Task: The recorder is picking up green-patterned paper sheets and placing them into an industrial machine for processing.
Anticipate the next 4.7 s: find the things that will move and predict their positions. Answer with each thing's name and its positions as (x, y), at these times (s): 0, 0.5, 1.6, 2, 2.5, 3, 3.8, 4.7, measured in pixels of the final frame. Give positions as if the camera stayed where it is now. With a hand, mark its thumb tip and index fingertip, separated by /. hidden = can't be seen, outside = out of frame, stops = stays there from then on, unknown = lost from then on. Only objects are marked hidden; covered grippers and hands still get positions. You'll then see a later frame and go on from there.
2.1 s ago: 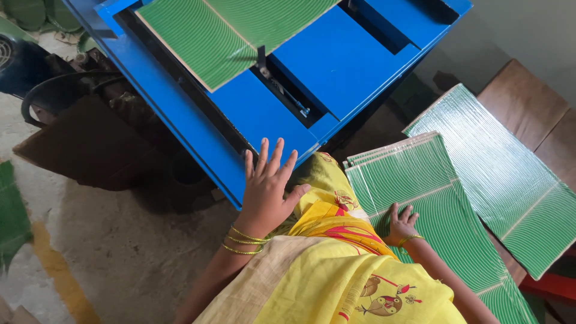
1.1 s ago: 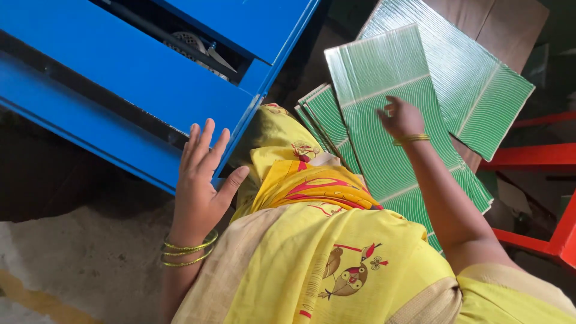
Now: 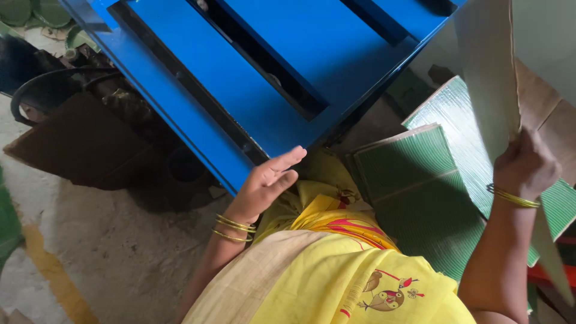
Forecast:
green leaf-patterned paper sheet: (495, 99) (363, 99) (302, 25) (309, 39) (293, 43) (293, 43) (293, 43) hidden
green leaf-patterned paper sheet: (419, 202) (419, 202) (419, 202) (419, 202) (419, 202) (461, 166) (389, 79) (219, 153)
left hand: (292, 175)/(300, 151) (231, 165)/(237, 146) (252, 113)/(256, 91) (257, 120)/(259, 104) (311, 164)/(311, 127) (316, 168)/(313, 132) (263, 161)/(279, 131) (258, 161)/(267, 143)
right hand: (519, 145)/(513, 142) (404, 146)/(391, 128) (355, 57)/(344, 35) (370, 82)/(359, 57) (373, 211)/(400, 182) (381, 191)/(399, 172) (439, 131)/(428, 110) (449, 165)/(445, 141)

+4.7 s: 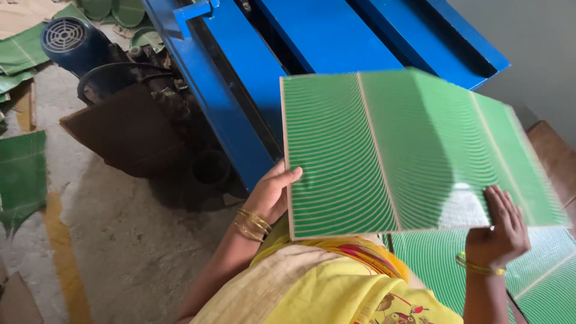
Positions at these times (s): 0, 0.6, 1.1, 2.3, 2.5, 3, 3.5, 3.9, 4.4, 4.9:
green leaf-patterned paper sheet: (414, 153) (420, 137) (451, 93) (362, 65) (341, 70) (341, 70) (341, 70) (341, 70) (341, 70) hidden
green leaf-patterned paper sheet: (430, 261) (430, 261) (430, 261) (430, 261) (430, 261) (430, 261) (454, 231) (447, 241) (474, 174) (369, 162)
left hand: (299, 170)/(309, 155) (293, 179)/(285, 147) (295, 181)/(280, 131) (301, 154)/(296, 149) (315, 158)/(323, 136) (341, 177)/(360, 157) (342, 186)/(355, 163) (346, 200)/(356, 178) (353, 202)/(367, 180) (231, 162)/(256, 161)
right hand: (488, 208)/(486, 185) (482, 193)/(471, 170) (501, 167)/(492, 144) (397, 131)/(386, 111) (401, 166)/(413, 141) (381, 236)/(414, 209) (380, 229)/(411, 204) (388, 232)/(389, 220) (485, 220)/(485, 202) (368, 220)/(351, 206)

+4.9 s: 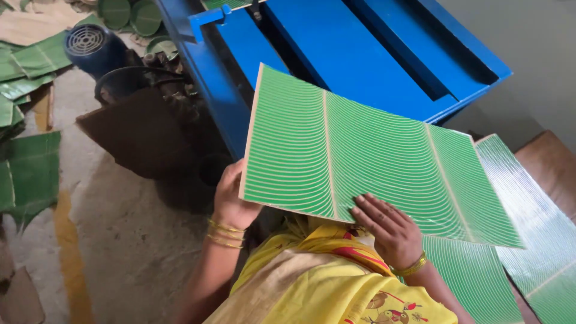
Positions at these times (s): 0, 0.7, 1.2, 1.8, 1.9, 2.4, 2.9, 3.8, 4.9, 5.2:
green leaf-patterned paper sheet: (371, 157) (371, 136) (411, 134) (380, 61) (360, 51) (371, 72) (349, 73) (349, 73) (349, 73) hidden
green leaf-patterned paper sheet: (464, 279) (464, 279) (464, 279) (464, 279) (464, 279) (464, 279) (464, 279) (478, 218) (336, 145) (326, 151)
left hand: (240, 161)/(263, 160) (296, 179)/(305, 167) (284, 200)/(285, 148) (280, 141)/(264, 111) (286, 123)/(270, 96) (315, 156)/(311, 160) (335, 223)/(343, 207) (330, 212)/(340, 196) (208, 180)/(203, 148) (201, 174)/(188, 152)
right hand: (372, 218)/(356, 204) (458, 183)/(457, 165) (474, 190)/(471, 173) (429, 80)/(418, 61) (407, 72)/(394, 55) (399, 118)/(391, 107) (389, 257)/(424, 233) (462, 212)/(465, 208) (352, 227)/(350, 187) (347, 221)/(338, 184)

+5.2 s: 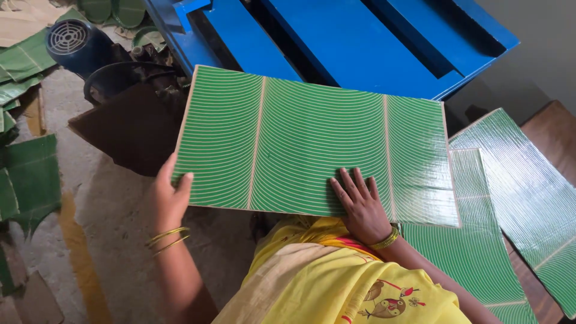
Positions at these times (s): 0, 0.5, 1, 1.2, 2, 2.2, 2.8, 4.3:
green leaf-patterned paper sheet: (317, 146) (332, 130) (395, 131) (416, 121) (333, 33) (336, 39) (287, 71) (287, 71)
green leaf-patterned paper sheet: (464, 252) (464, 252) (464, 252) (464, 252) (464, 252) (464, 252) (464, 252) (458, 134)
left hand: (190, 174)/(176, 153) (237, 174)/(214, 157) (271, 149)/(260, 132) (263, 138)/(249, 118) (259, 144)/(247, 130) (259, 144)/(247, 130) (257, 136)/(240, 120) (257, 162)/(244, 143)
right hand: (343, 214)/(332, 177) (374, 189)/(359, 160) (431, 174)/(412, 150) (480, 169)/(465, 145) (370, 69)/(345, 51) (377, 75)/(351, 57) (420, 205)/(433, 171) (512, 194)/(520, 187)

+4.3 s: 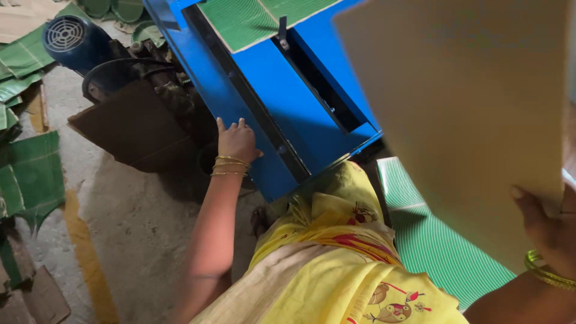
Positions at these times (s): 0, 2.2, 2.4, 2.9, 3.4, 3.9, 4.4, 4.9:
green leaf-patterned paper sheet: (468, 126) (480, 46) (406, 36) (321, 47) (300, 53) stops
green leaf-patterned paper sheet: (526, 167) (526, 167) (526, 167) (526, 167) (526, 167) (526, 167) (540, 153) (565, 130)
left hand: (259, 156)/(246, 136) (265, 164)/(253, 134) (262, 166)/(252, 132) (264, 165)/(253, 139) (258, 160)/(239, 120) (259, 163)/(244, 121) (252, 162)/(236, 123) (254, 164)/(238, 127)
right hand: (517, 189)/(526, 182) (548, 105)/(528, 91) (445, 59)/(424, 49) (375, 75)/(356, 53) (436, 92)/(432, 76) (458, 136)/(470, 131) unknown

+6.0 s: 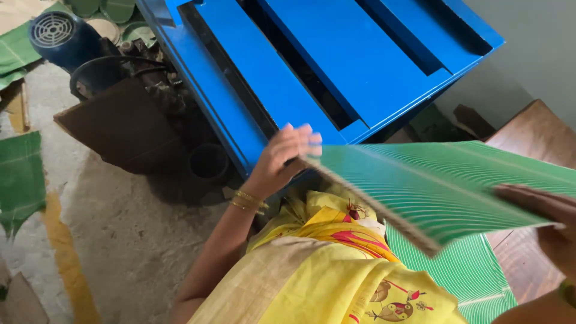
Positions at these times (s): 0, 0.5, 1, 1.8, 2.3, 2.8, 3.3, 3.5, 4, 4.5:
green leaf-patterned paper sheet: (450, 184) (464, 138) (434, 101) (338, 6) (345, 34) (333, 48) stops
stack of green leaf-patterned sheets: (450, 265) (450, 265) (450, 265) (450, 265) (450, 265) (450, 265) (485, 191) (491, 187) (474, 200) (475, 221)
left hand: (310, 163)/(313, 146) (253, 148)/(235, 112) (255, 152)/(241, 119) (253, 153)/(241, 121) (255, 147)/(242, 113) (251, 134)/(231, 90) (252, 131)/(231, 87) (253, 130)/(233, 91) (252, 139)/(232, 101) (250, 149)/(231, 107)
right hand: (530, 201)/(499, 188) (560, 192)/(539, 158) (489, 141)/(475, 130) (353, 49)/(337, 33) (375, 91)/(357, 74) (385, 201)/(420, 175) (404, 210)/(432, 191) (420, 208)/(438, 188) (400, 211)/(435, 199) (431, 224)/(432, 217)

